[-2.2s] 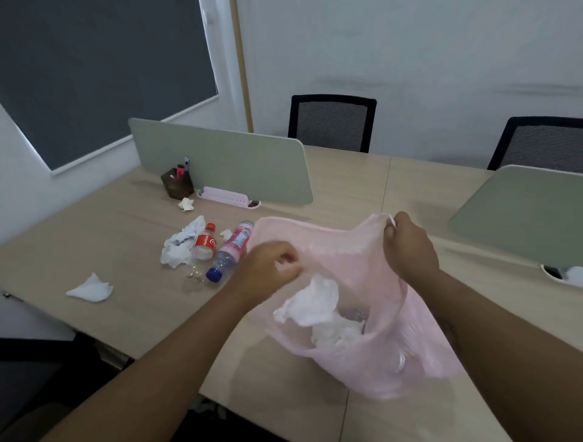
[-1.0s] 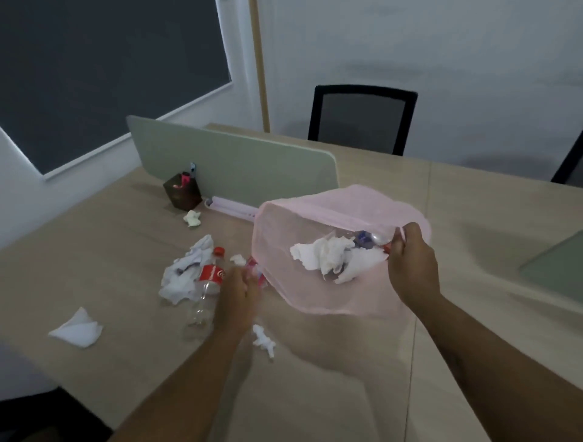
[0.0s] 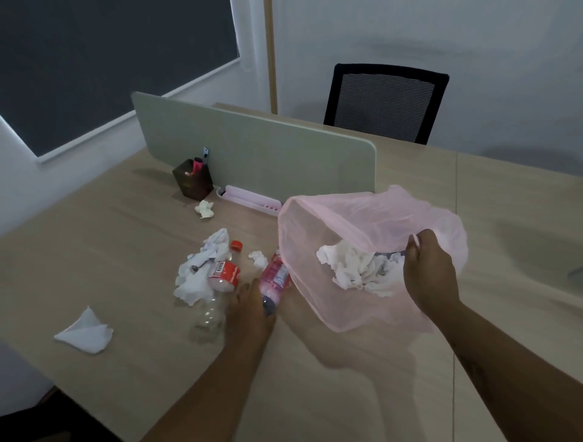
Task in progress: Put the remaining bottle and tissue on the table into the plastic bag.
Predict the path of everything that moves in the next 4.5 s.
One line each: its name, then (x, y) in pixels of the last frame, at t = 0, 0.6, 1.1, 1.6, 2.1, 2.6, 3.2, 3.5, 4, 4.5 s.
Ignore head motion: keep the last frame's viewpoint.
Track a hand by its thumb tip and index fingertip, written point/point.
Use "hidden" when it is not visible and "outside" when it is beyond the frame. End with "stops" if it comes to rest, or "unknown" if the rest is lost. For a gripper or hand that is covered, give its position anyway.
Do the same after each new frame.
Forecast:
pink plastic bag: (366, 258) (389, 266) (386, 273) (372, 266) (407, 251) (405, 246) (413, 252) (414, 253) (375, 250) (359, 245)
pink-label bottle with blue cap: (273, 283) (323, 296) (391, 298) stops
clear Coca-Cola bottle: (221, 285) (221, 285) (213, 280) (236, 288) (395, 269) (370, 265) (403, 316) hidden hidden hidden
twisted white tissue: (258, 260) (258, 260) (258, 260) (258, 260) (258, 260) (258, 260) (258, 260) (258, 260) (275, 270) (219, 275)
left hand: (275, 310)/(256, 283) (321, 358)/(304, 315) (243, 292)/(227, 289) (238, 315)/(222, 302) (383, 269)/(373, 262) (405, 279)/(365, 280) (384, 341)/(388, 334) (372, 257)/(374, 250) (281, 276)/(271, 248) (220, 273)/(213, 271)
right hand: (415, 241)/(414, 252) (458, 235)/(454, 251) (451, 244)/(441, 256) (436, 220)/(427, 237) (446, 219)/(435, 228) (461, 229)/(444, 230) (476, 235)/(458, 237) (473, 231)/(455, 229) (357, 214)/(347, 221) (329, 209)/(319, 215)

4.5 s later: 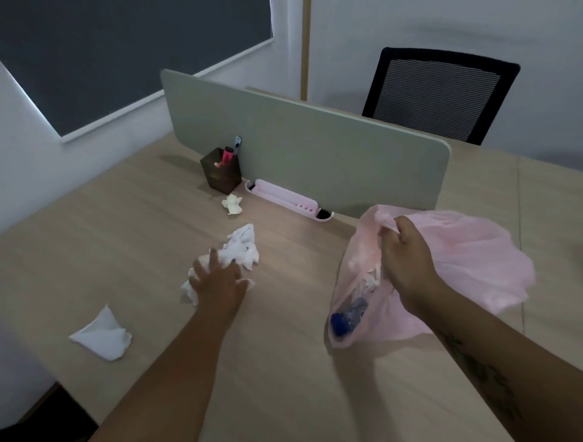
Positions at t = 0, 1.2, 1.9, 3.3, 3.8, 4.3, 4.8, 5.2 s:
pink plastic bag: (428, 272) (439, 277) (430, 277) (472, 293) (482, 289) (526, 346) (451, 356) (362, 311)
twisted white tissue: (247, 283) (392, 285) (392, 285) hidden hidden hidden hidden hidden
large crumpled white paper: (223, 260) (322, 283) stops
left hand: (247, 279)/(239, 276) (337, 278)/(338, 270) (278, 258)/(280, 263) (428, 247)/(402, 236) (361, 221)/(358, 225) (360, 317)/(334, 301) (198, 363)/(174, 339) (141, 332)/(126, 313)
right hand: (391, 223)/(376, 229) (477, 244)/(457, 252) (447, 245)/(429, 252) outside outside outside (488, 261)/(456, 264) (379, 225)/(357, 227)

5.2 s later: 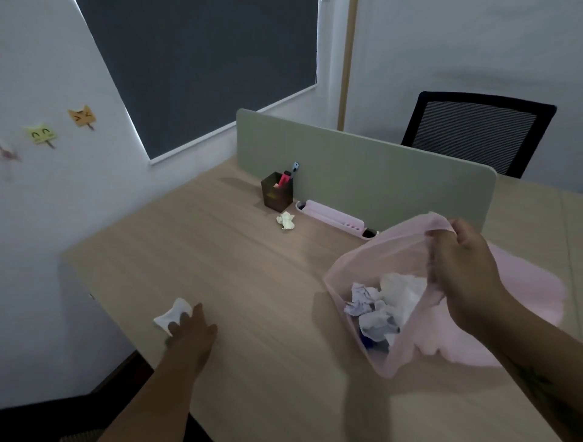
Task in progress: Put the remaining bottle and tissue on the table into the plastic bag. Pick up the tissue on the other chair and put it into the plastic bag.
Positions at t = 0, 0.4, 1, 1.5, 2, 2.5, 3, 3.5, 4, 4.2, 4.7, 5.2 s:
pink plastic bag: (428, 296) (421, 300) (408, 310) (345, 267) (351, 272) (393, 289) (456, 360) (541, 418) outside outside outside outside
triangular folded white tissue: (173, 315) (322, 284) (389, 294) (389, 294) (389, 294) hidden hidden hidden hidden hidden hidden hidden
cream crumpled paper ball: (286, 220) (286, 220) (286, 220) (286, 219) (309, 241) (378, 286) hidden hidden hidden hidden hidden hidden
left hand: (211, 322)/(198, 305) (331, 281)/(328, 281) (270, 273)/(274, 270) (286, 236)/(289, 216) (309, 251)/(312, 238) (345, 279)/(353, 263) (345, 356)/(342, 344) (385, 185)/(392, 204) (501, 218)/(495, 244) (431, 327)/(390, 313) outside outside
right hand: (443, 225)/(423, 228) (421, 244)/(407, 246) (427, 258)/(405, 257) (376, 231)/(364, 244) (384, 244)/(368, 249) (459, 262)/(434, 260) outside unknown

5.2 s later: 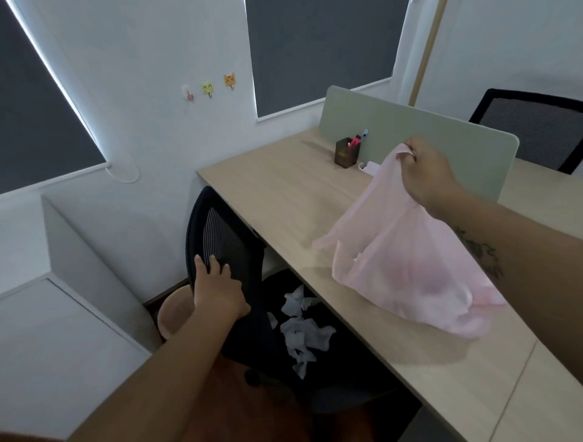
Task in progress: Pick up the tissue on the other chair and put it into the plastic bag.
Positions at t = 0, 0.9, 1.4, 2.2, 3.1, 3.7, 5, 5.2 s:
pink plastic bag: (410, 255) (384, 282) (378, 280) (366, 283) (368, 274) (358, 281) (374, 271) (371, 274)
black mesh office chair: (232, 283) (188, 297) (206, 284) stops
large crumpled white tissue: (305, 335) (305, 335) (265, 347) (281, 343) (367, 254) hidden hidden hidden
pointed white tissue: (297, 302) (297, 302) (297, 302) (297, 302) (297, 302) (265, 309) (363, 255) (335, 279)
small curled white tissue: (271, 320) (271, 320) (271, 320) (271, 320) (271, 320) (226, 319) hidden hidden
left hand: (248, 301)/(235, 276) (204, 295)/(201, 264) (257, 342)/(251, 312) (271, 334)/(272, 336) (345, 256)/(347, 258) (269, 309)/(243, 301) (347, 247)/(351, 244) (323, 269)/(325, 265)
right hand: (408, 149)/(402, 156) (374, 224)/(373, 229) (374, 252)/(375, 257) (372, 271)/(371, 274) (399, 237)/(392, 242) (364, 250)/(361, 255) (401, 224)/(391, 228) (392, 229)/(384, 235)

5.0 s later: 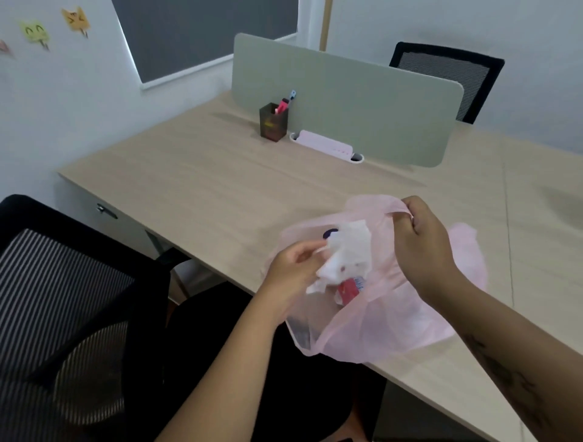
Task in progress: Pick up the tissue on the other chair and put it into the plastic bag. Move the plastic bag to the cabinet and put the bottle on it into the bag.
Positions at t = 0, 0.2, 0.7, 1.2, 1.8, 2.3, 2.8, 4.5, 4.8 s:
pink plastic bag: (378, 283) (372, 286) (372, 284) (370, 293) (367, 298) (383, 297) (402, 265) (455, 227) (452, 215)
black mesh office chair: (123, 333) (123, 333) (123, 333) (123, 333) (123, 333) (123, 333) (123, 333) (106, 381) (175, 375)
pointed white tissue: (344, 255) (312, 293) (311, 297) (311, 297) (311, 297) (311, 297) hidden hidden hidden
narrow white tissue strip: hidden hidden hidden outside (237, 388) (373, 260) hidden hidden hidden
left hand: (327, 251)/(328, 245) (296, 286)/(296, 279) (273, 283)/(277, 281) (244, 434)/(208, 414) (237, 372)/(246, 391) (321, 256)/(322, 245) (268, 205)/(273, 218) outside (117, 425)/(78, 420)
right hand: (403, 211)/(388, 218) (389, 218)/(377, 227) (384, 222)/(376, 236) (365, 242)/(364, 255) (365, 253)/(360, 264) (410, 224)/(401, 236) (538, 177)/(535, 182) (547, 8)/(536, 42) (566, 1)/(555, 36)

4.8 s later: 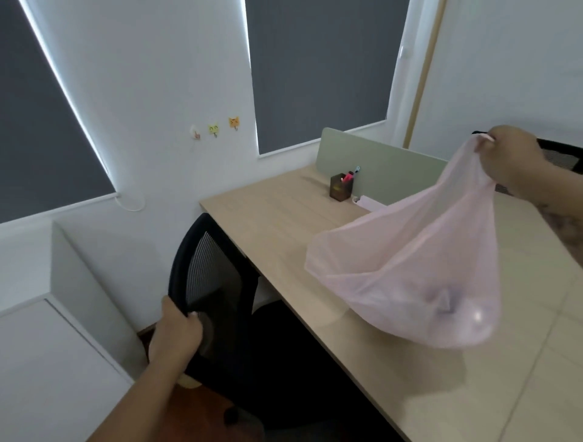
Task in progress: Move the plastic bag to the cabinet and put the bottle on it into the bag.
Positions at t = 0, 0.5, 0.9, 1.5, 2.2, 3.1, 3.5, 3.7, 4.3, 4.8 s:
pink plastic bag: (424, 264) (421, 257) (413, 198) (80, 211) outside outside outside outside outside outside
black mesh office chair: (223, 310) (277, 304) (317, 352) (317, 352) hidden hidden hidden hidden hidden hidden
left hand: (194, 313)/(181, 305) (283, 328)/(254, 317) (285, 210)/(220, 219) outside unknown
right hand: (486, 137)/(488, 154) (472, 139)/(467, 151) (467, 6)/(442, 18) outside outside outside outside outside outside outside

